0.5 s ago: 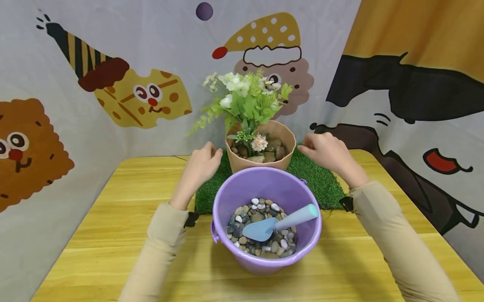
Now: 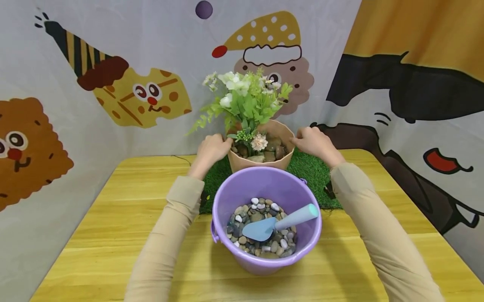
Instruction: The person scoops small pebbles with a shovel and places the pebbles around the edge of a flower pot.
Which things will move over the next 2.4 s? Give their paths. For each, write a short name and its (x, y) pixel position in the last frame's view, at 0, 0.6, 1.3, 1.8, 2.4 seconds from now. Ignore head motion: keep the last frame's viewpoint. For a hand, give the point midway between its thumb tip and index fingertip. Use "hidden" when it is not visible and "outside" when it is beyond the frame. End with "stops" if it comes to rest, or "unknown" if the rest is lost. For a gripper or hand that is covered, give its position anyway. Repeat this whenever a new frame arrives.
peach flower pot with flowers and stones: (261, 148) (260, 148) (261, 148) (276, 143) (305, 148)
left hand: (227, 144) (229, 144) (229, 141) (242, 133) (273, 135)
right hand: (296, 143) (296, 142) (301, 140) (318, 135) (349, 141)

